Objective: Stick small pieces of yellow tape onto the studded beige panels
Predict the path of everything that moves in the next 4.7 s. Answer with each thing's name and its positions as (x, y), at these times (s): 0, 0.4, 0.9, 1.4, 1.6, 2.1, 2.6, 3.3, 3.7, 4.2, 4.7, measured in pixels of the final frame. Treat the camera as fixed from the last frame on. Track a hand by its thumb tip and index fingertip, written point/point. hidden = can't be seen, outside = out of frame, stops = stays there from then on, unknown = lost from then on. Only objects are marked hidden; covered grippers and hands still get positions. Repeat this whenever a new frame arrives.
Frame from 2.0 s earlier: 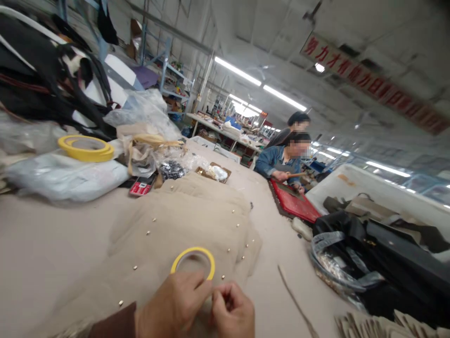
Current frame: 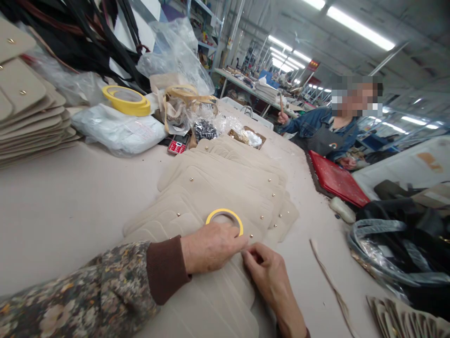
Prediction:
yellow tape roll: (224, 227) (230, 228) (228, 226) (224, 219) (217, 225) (218, 240) (217, 239) (226, 233) (230, 238) (229, 237) (221, 228)
left hand: (234, 246)/(234, 250) (244, 251)/(255, 238) (238, 246)/(238, 249) (232, 237)/(233, 241) (223, 244)/(226, 250) (219, 267)/(220, 270) (221, 268)/(221, 270) (230, 258)/(235, 262) (241, 263)/(255, 248) (238, 257)/(239, 263) (232, 251)/(231, 257)
right hand: (248, 251)/(245, 258) (256, 252)/(253, 244) (253, 253)/(247, 252) (253, 237)/(251, 239) (254, 237)/(252, 240) (242, 267)/(242, 277) (240, 269)/(241, 266) (237, 272)/(235, 283) (255, 270)/(252, 258) (252, 264)/(247, 264) (255, 251)/(252, 256)

